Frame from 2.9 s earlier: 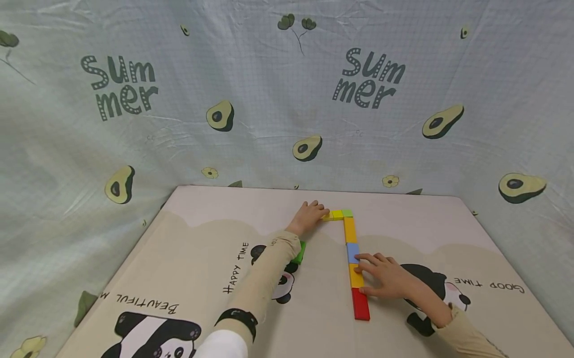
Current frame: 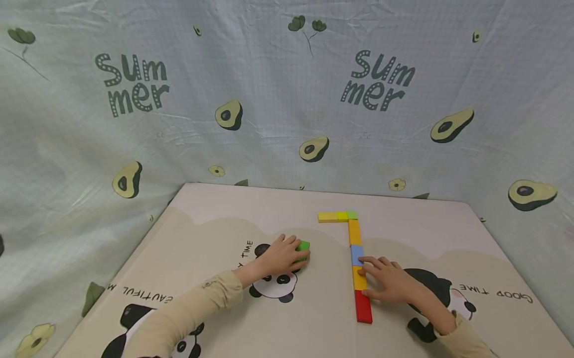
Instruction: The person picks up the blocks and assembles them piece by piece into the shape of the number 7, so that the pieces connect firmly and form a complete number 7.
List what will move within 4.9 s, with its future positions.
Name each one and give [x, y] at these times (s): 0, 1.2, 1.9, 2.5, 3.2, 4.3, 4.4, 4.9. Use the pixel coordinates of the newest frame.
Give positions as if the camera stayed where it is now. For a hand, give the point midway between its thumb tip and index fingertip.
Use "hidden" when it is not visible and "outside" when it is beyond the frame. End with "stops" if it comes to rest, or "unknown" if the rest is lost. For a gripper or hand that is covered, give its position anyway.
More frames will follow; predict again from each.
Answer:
green rectangular block: [303, 250] [306, 251] [306, 251] [306, 249] [306, 243] [306, 220] stops
left hand: [305, 258] [303, 253] [298, 253] [298, 250] [299, 241] [299, 221] stops

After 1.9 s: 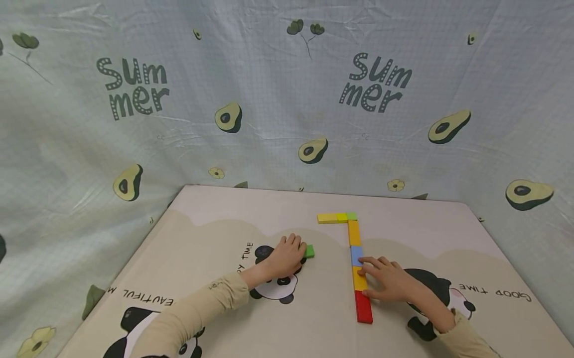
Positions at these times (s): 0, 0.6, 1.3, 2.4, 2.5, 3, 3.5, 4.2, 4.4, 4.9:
green rectangular block: [306, 252] [306, 250] [306, 244] [306, 221] [306, 220] [307, 218] [310, 217] stops
left hand: [298, 254] [298, 251] [299, 242] [299, 222] [299, 221] [301, 218] [303, 217] stops

